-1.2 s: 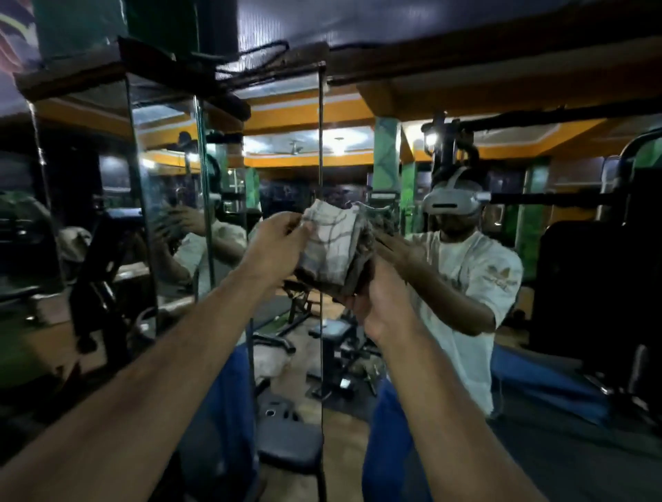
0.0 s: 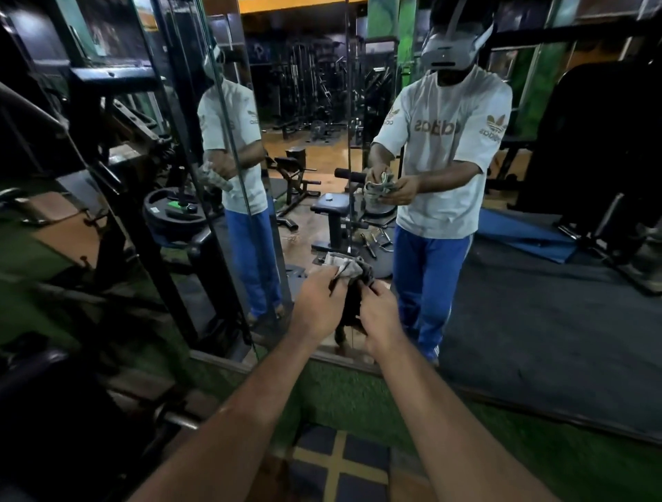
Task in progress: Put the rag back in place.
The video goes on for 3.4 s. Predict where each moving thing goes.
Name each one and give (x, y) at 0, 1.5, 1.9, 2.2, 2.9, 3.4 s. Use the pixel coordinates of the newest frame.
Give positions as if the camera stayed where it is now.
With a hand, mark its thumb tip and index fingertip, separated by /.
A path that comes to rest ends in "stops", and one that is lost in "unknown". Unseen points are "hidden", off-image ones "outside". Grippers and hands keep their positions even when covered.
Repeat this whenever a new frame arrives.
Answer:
gray plaid rag: (350, 282) (339, 320) (293, 366) (229, 398) (162, 474) outside
left hand: (343, 277)/(346, 286) (312, 291)/(318, 313) (277, 323)/(276, 350) (216, 377)/(219, 385) (158, 486)/(155, 484) outside
right hand: (356, 282)/(348, 283) (342, 286)/(334, 305) (300, 325)/(291, 339) (237, 358)/(238, 367) (171, 443)/(177, 457) outside

